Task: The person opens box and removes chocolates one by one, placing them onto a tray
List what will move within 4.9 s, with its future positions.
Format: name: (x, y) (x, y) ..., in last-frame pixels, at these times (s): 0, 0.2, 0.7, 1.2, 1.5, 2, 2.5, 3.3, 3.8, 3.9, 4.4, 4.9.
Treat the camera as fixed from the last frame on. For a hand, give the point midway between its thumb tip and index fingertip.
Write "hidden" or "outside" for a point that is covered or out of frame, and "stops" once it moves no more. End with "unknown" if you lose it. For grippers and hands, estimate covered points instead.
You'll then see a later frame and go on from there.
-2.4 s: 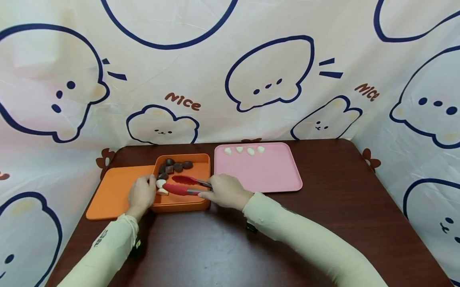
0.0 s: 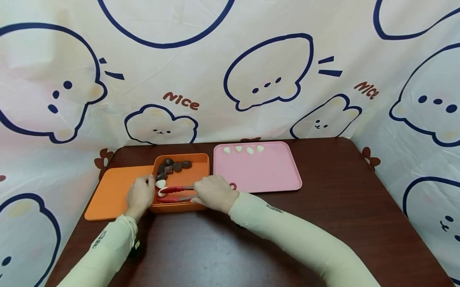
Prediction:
red-tipped metal tongs: (182, 194) (180, 193) (182, 191) (188, 187) (194, 181) (208, 175) (229, 169) (265, 167) (274, 164) (276, 163) (286, 160) (288, 161)
white chocolate piece: (162, 191) (162, 191) (163, 191) (165, 184) (168, 177) (182, 168) (203, 160) (241, 155) (253, 152) (255, 151) (266, 148) (268, 150)
right hand: (191, 198) (190, 197) (190, 192) (197, 191) (202, 187) (218, 184) (237, 180) (269, 178) (278, 174) (280, 174) (288, 170) (291, 172)

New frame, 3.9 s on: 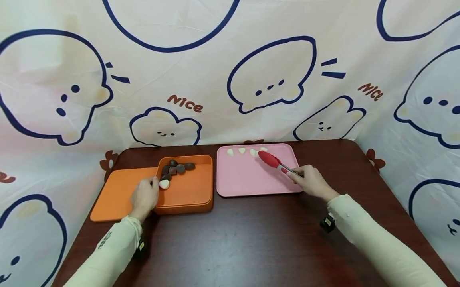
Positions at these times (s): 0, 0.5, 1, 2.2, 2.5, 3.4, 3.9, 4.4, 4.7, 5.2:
red-tipped metal tongs: (280, 165) (289, 162) (291, 162) (280, 161) (269, 165) (238, 175) (220, 178) (203, 180) (196, 183) (186, 187)
white chocolate piece: (258, 153) (269, 150) (271, 152) (274, 152) stops
right hand: (284, 175) (291, 171) (294, 174) (283, 173) (273, 178) (244, 186) (227, 188) (210, 189) (203, 189) (193, 191)

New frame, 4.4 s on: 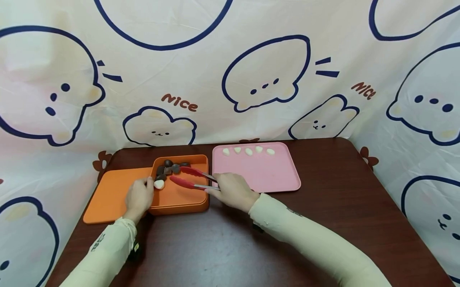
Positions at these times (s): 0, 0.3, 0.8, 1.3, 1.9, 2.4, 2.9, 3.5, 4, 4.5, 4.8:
red-tipped metal tongs: (198, 180) (191, 182) (181, 187) (177, 188) (184, 185) (194, 181) (201, 178) (220, 172) (242, 170) (259, 168) (270, 168)
white heart-shaped chocolate: (159, 184) (159, 184) (159, 184) (161, 186) (167, 182) (174, 177) (181, 172) (201, 163) (223, 159) (242, 156) (253, 155)
right hand: (206, 189) (199, 189) (188, 191) (183, 191) (189, 188) (199, 185) (209, 183) (229, 179) (248, 178) (265, 178) (274, 178)

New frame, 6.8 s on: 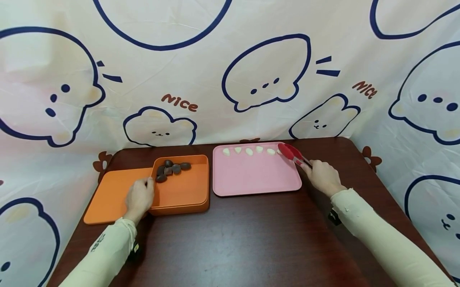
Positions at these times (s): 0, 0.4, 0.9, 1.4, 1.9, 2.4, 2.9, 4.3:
red-tipped metal tongs: (299, 159) (300, 157) (293, 158) (276, 162) (255, 165) (230, 170) (208, 173) (191, 173)
right hand: (301, 168) (302, 167) (294, 168) (279, 172) (259, 173) (236, 180) (217, 183) (196, 177)

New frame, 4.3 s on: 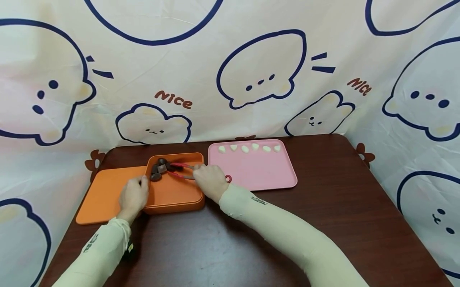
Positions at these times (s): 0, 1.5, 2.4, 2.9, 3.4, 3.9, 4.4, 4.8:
red-tipped metal tongs: (186, 171) (199, 173) (227, 173) (242, 179) (248, 179) (250, 179) (249, 178) (245, 175)
round dark chocolate: (171, 167) (174, 164) (202, 162) (217, 170) (223, 172) stops
right hand: (191, 175) (205, 183) (232, 181) (248, 189) (253, 187) (256, 189) (253, 187) (249, 185)

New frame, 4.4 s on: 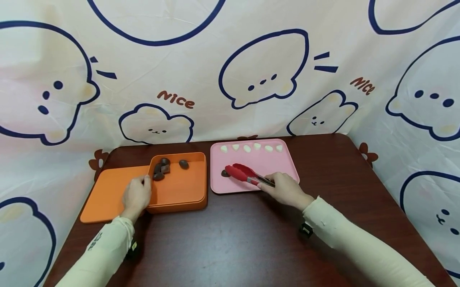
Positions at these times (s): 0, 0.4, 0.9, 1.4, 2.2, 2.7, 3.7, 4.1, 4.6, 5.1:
red-tipped metal tongs: (251, 178) (247, 175) (241, 174) (229, 172) (206, 175) (191, 178) (180, 182) (179, 182) (175, 184) (179, 179)
right hand: (255, 187) (251, 184) (245, 186) (234, 183) (213, 185) (199, 185) (184, 185) (185, 183) (180, 182) (186, 186)

